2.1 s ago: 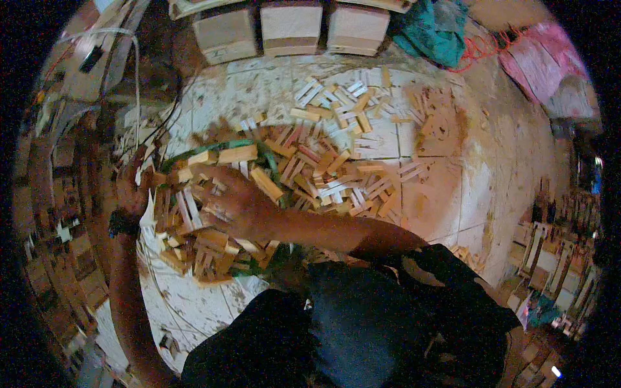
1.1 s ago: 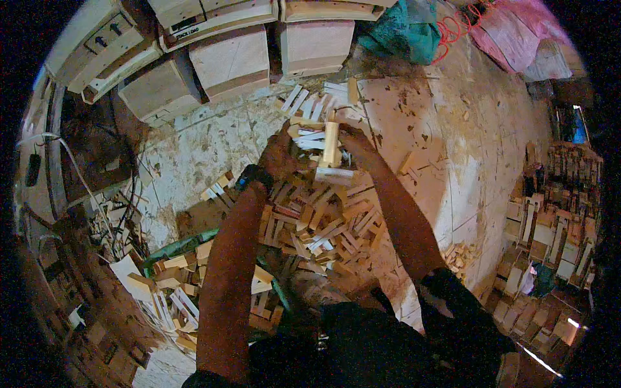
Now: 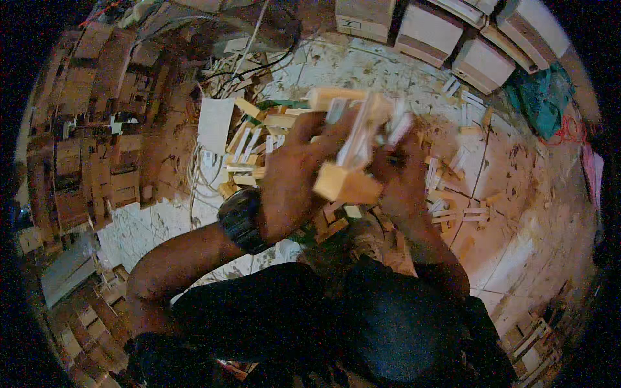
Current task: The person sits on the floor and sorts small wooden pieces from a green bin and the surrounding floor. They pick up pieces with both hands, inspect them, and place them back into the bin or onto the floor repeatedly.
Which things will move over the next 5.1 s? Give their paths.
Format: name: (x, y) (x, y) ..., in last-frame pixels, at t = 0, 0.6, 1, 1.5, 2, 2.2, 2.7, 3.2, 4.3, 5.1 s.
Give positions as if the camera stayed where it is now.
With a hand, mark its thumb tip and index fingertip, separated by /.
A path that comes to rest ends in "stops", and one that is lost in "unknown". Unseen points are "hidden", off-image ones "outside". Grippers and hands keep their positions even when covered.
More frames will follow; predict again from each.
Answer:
pale rectangular plywood board: (215, 123) (215, 123) (215, 123) (215, 123) (215, 123) (218, 127) (208, 129) (208, 129) (218, 120) (431, 142)
bunch of wooden blocks with white strips: (354, 141) (281, 163) (266, 163) (266, 163) (266, 163) (266, 163) (266, 163) (266, 163) (266, 163) hidden
wooden block with two white strips: hidden hidden (312, 150) (338, 154) (302, 163) (298, 155) hidden hidden hidden hidden
wooden block with two white strips: hidden hidden hidden (254, 122) (237, 115) (195, 109) (373, 103) (396, 134) hidden hidden
left hand: (339, 177)/(348, 118) (217, 184)/(224, 172) (235, 132)/(236, 115) (259, 131)/(264, 117) (231, 123)/(228, 122) (205, 112)/(206, 110) (326, 141)/(329, 126) (360, 204)/(373, 186) (234, 143)/(216, 127) (360, 169)/(377, 145)
right hand: (363, 147)/(375, 130) (298, 185)/(303, 130) (315, 171)/(325, 121) (356, 163)/(337, 120) (306, 180)/(293, 136) (293, 175)/(293, 124) (376, 126)/(382, 120) (395, 153)/(411, 125) (376, 153)/(385, 136) (448, 162)/(461, 146)

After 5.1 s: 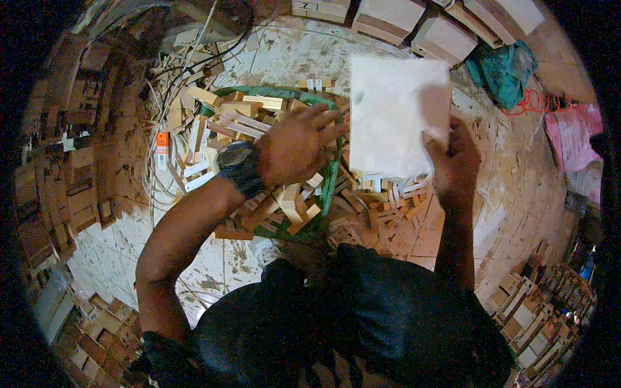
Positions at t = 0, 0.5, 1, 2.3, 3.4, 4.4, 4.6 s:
pale rectangular plywood board: (399, 114) (363, 167) (326, 142) (356, 149) stops
bunch of wooden blocks with white strips: (388, 199) (388, 199) (388, 199) (386, 185) (410, 159) (260, 160) (260, 160)
left hand: (325, 149)/(341, 122) (319, 159)/(325, 140) (312, 157)/(321, 139) (369, 186)/(370, 166) (440, 175)/(407, 140) (242, 202)/(216, 161) (258, 193)/(241, 136)
right hand: (419, 132)/(430, 116) (375, 195)/(393, 143) (312, 192)/(339, 140) (399, 184)/(413, 178) (445, 142)/(432, 149) (269, 143)/(285, 95) (268, 175)/(273, 111)

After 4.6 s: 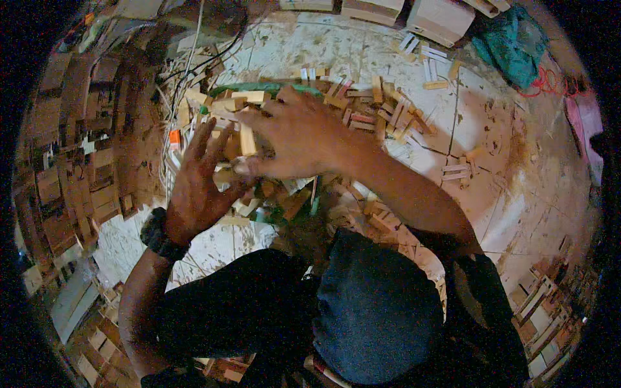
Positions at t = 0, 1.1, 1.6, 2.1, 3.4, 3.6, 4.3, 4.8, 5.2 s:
bunch of wooden blocks with white strips: (380, 107) (380, 107) (379, 98) (385, 103) (218, 124) stops
handful of wooden blocks with white and red-printed strips: hidden hidden hidden hidden hidden hidden (348, 99) (359, 101) (360, 97)
left hand: (243, 180)/(225, 130) (266, 118)/(255, 83) (306, 95)/(310, 69) (309, 85)/(303, 74) (187, 183)/(190, 167) (176, 183)/(181, 166) (142, 177)/(140, 156) (144, 210)/(136, 193) (156, 196)/(153, 175)
right hand: (246, 163)/(254, 105) (326, 96)/(337, 74) (366, 105)/(397, 91) (392, 115)/(410, 107) (219, 194)/(184, 161) (216, 194)/(181, 152) (339, 136)/(343, 98) (346, 136)/(349, 107) (355, 116)/(355, 93)

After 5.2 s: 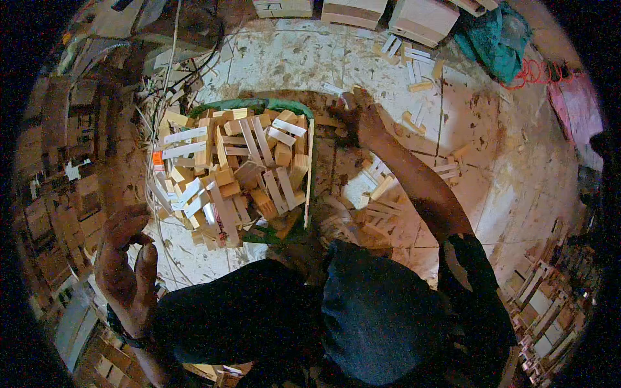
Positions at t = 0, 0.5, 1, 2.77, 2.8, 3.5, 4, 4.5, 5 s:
handful of wooden blocks with white and red-printed strips: (344, 105) (351, 110) (371, 111) (335, 97) (330, 99) (339, 161) (274, 176) (268, 183) (237, 193)
left hand: (148, 244)/(142, 220) (155, 239)/(150, 217) (162, 233)/(157, 210) (191, 228)/(183, 188) (188, 232)/(179, 195) (191, 235)/(185, 202) (181, 216)/(175, 188) (213, 227)/(207, 197) (198, 222)/(193, 204)
right hand: (340, 125)/(339, 101) (360, 122)/(362, 102) (361, 126)/(366, 112) (361, 99)/(363, 84) (357, 101)/(358, 86) (346, 166)/(352, 155) (296, 199)/(271, 184) (298, 212)/(274, 202) (275, 225)/(257, 219)

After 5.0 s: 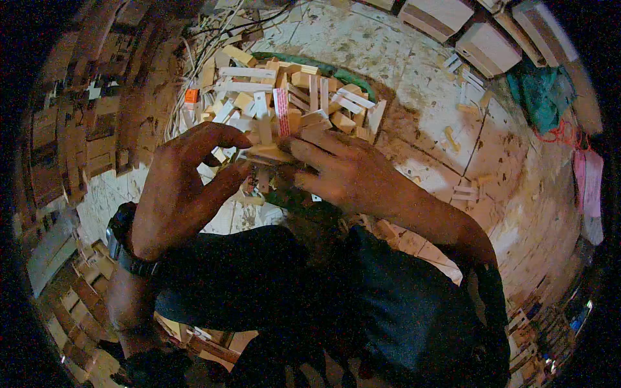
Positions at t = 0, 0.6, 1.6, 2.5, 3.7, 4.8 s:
handful of wooden blocks with white and red-printed strips: (277, 147) (291, 148) stops
yellow wooden block with two strips: hidden (326, 234) (328, 232) (321, 223) (283, 224) (271, 191)
left hand: (237, 162)/(236, 142) (234, 188)/(237, 167) (311, 248)/(319, 211) (306, 244)/(304, 231) (285, 232)/(282, 212) (232, 180)/(243, 184)
right hand: (311, 189)/(296, 178) (344, 240)/(324, 229) (338, 241)/(319, 211) (344, 221)/(332, 201) (321, 228)/(293, 212) (301, 209)/(290, 193)

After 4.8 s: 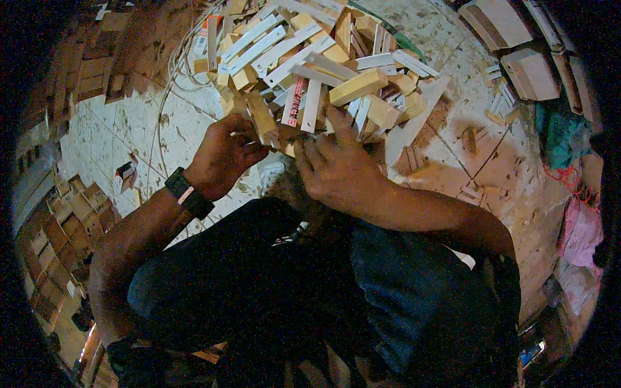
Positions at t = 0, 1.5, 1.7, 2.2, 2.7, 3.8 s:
pair of wooden blocks with strips: hidden (399, 179) (420, 183) (376, 163) (389, 78) (364, 90)
left hand: (245, 116)/(257, 123) (210, 87)/(220, 53) (232, 87)/(238, 46) (286, 89)/(298, 31) (301, 124)/(322, 66) (319, 140)/(333, 73)
right hand: (320, 167)/(310, 145) (382, 185)/(397, 169) (413, 190)/(432, 165) (416, 179)/(394, 92) (404, 96)/(414, 33) (409, 90)/(393, 58)

